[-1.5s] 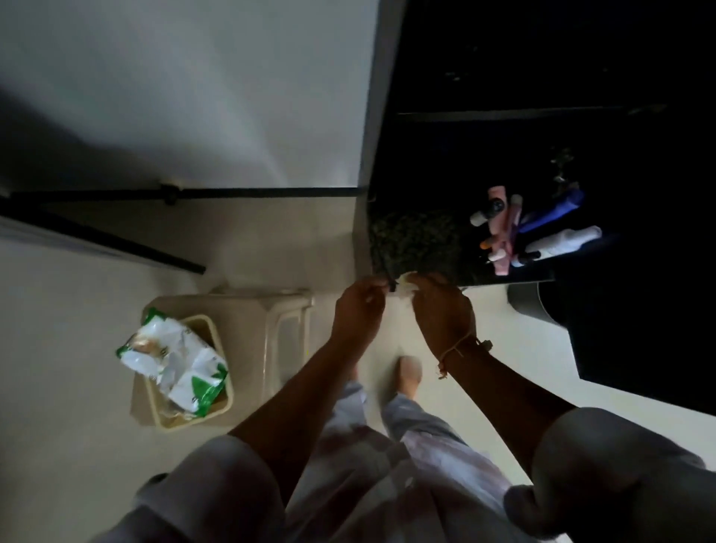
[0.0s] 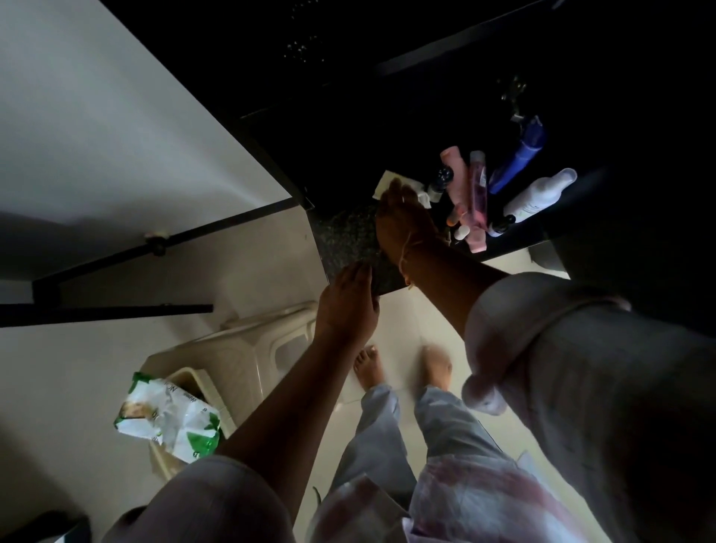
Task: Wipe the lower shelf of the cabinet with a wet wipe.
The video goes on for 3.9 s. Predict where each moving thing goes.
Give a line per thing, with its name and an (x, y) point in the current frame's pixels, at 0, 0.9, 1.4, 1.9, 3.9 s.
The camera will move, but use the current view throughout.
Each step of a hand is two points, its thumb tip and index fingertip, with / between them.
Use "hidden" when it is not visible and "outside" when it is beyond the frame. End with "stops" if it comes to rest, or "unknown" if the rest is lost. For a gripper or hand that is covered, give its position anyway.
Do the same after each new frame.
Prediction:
white wet wipe: (395, 185) (434, 261) (389, 246) (380, 255) (390, 272)
left hand: (373, 292)/(365, 260) (387, 300)/(377, 269) (352, 309)/(348, 272) (348, 322)/(334, 273) (321, 305)/(320, 267)
right hand: (392, 216)/(391, 188) (442, 303)/(440, 300) (395, 274)/(384, 258) (390, 283)/(379, 272) (403, 298)/(385, 278)

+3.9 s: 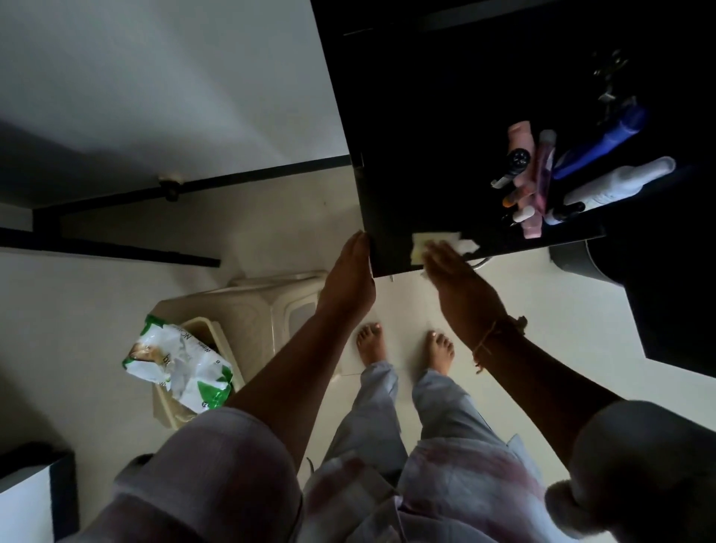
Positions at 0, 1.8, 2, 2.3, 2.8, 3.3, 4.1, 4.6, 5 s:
white wet wipe: (436, 245) (441, 234) (436, 205) (427, 153) (382, 166) (380, 237) (435, 218) (380, 277) (247, 326)
right hand: (448, 275)/(429, 252) (437, 264)/(430, 250) unknown

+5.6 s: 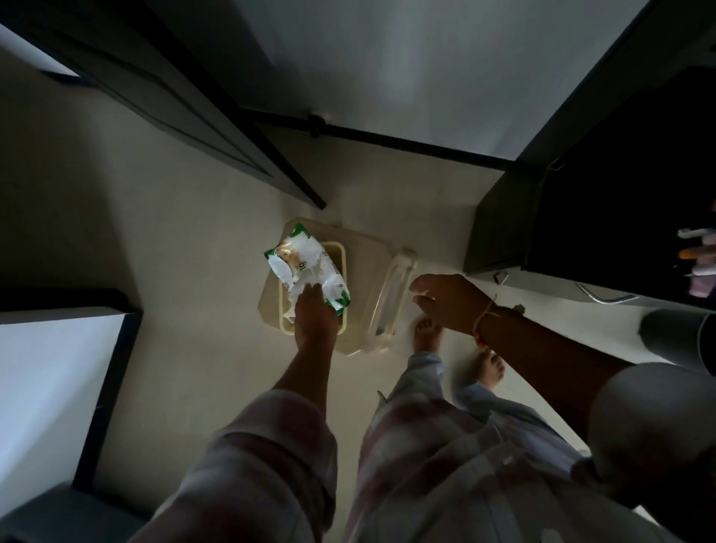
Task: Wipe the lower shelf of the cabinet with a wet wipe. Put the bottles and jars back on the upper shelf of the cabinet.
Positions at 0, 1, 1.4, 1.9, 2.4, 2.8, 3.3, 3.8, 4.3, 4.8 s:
left hand: (325, 299)/(320, 285) (693, 282)/(686, 275) outside outside outside outside outside outside outside outside
right hand: (417, 294)/(411, 282) outside outside outside outside outside outside outside outside outside

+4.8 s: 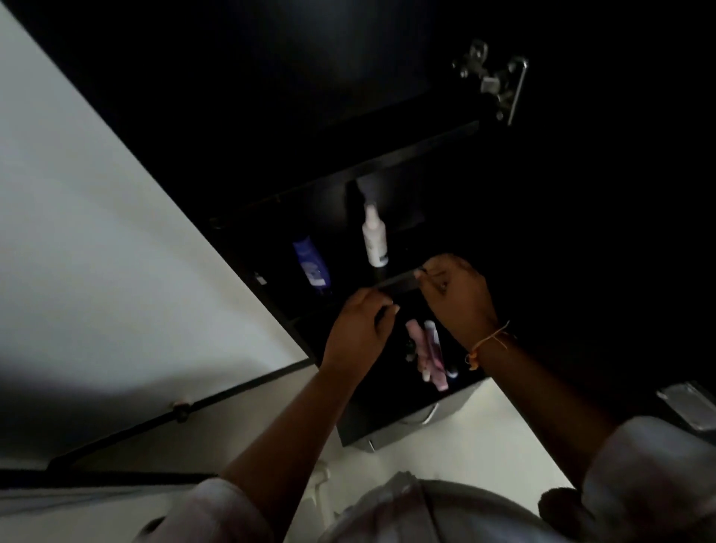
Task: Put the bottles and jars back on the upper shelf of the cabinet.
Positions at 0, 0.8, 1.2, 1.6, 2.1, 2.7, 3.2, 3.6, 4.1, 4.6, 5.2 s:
small dark bottle with pale label: (452, 369) (452, 369) (452, 371) (453, 373) (451, 344) (450, 299) (418, 243) stops
slim bottle with patterned black cap: (411, 350) (411, 350) (411, 351) (412, 349) (403, 353) (391, 300) (369, 276) (361, 276) (353, 268) (267, 128) (222, 120)
left hand: (391, 304)/(388, 300) (420, 355)/(409, 326) (415, 355)/(414, 333) (414, 345)/(414, 335) (408, 351)/(405, 339) (408, 302)/(396, 283) (387, 278)/(376, 259) (379, 277)/(366, 257) (373, 268)/(358, 247) (273, 121)/(245, 85) (235, 106)/(192, 73)
right hand: (417, 270)/(424, 266) (455, 350)/(461, 321) unknown

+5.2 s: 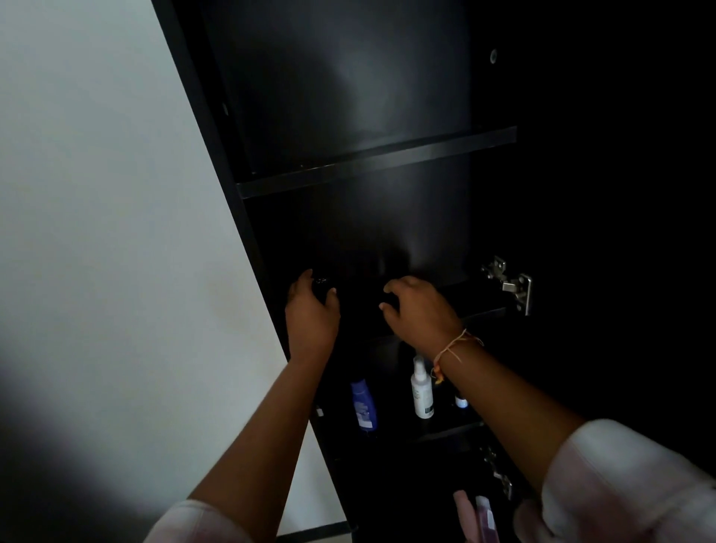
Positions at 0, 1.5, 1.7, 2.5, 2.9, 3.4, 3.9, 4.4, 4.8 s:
slim bottle with patterned black cap: (321, 291) (330, 306) stops
orange lip balm stick: outside outside outside outside outside (429, 532) (421, 435) (399, 300) (390, 284)
nail polish bottle with white cap: outside outside outside outside outside outside (472, 433) (447, 283) (436, 275)
left hand: (333, 288)/(312, 268) outside/(465, 527) outside/(474, 535) unknown
right hand: (383, 305)/(386, 292) outside outside outside outside outside/(474, 542) (466, 445)/(472, 432) (441, 289)/(448, 281) (431, 275)/(438, 277)

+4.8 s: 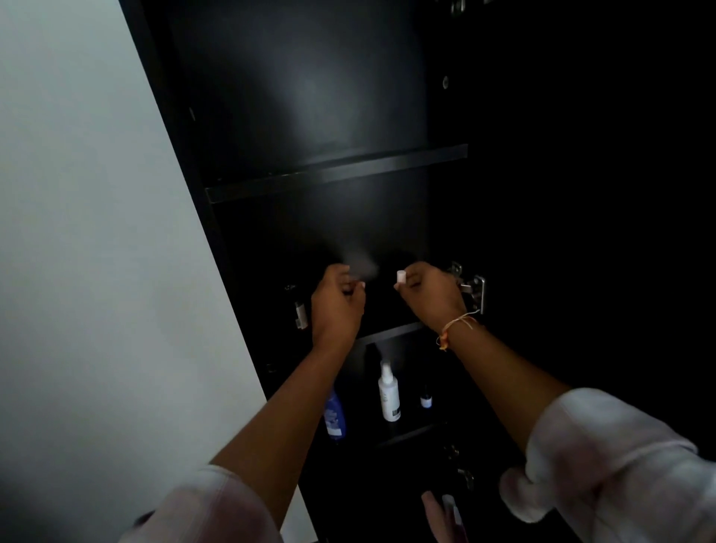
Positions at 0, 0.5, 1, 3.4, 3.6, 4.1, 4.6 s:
peach-pink bottle: (434, 515) (434, 515) (434, 515) (420, 505) (415, 513) (408, 441) (336, 258)
translucent pink tube with white cap: (454, 519) (454, 519) (454, 519) (456, 494) (457, 493) (451, 440) (439, 244)
left hand: (359, 284)/(350, 268) (360, 292)/(345, 272) (372, 300)/(358, 281) (429, 519)/(421, 522) (424, 528)/(417, 533) (415, 466)/(412, 461) (334, 288)/(331, 263)
right hand: (397, 279)/(403, 281) (391, 285)/(401, 277) (404, 284)/(412, 272) (464, 508)/(466, 512) (461, 485)/(462, 519) (452, 460)/(452, 440) (448, 251)/(439, 252)

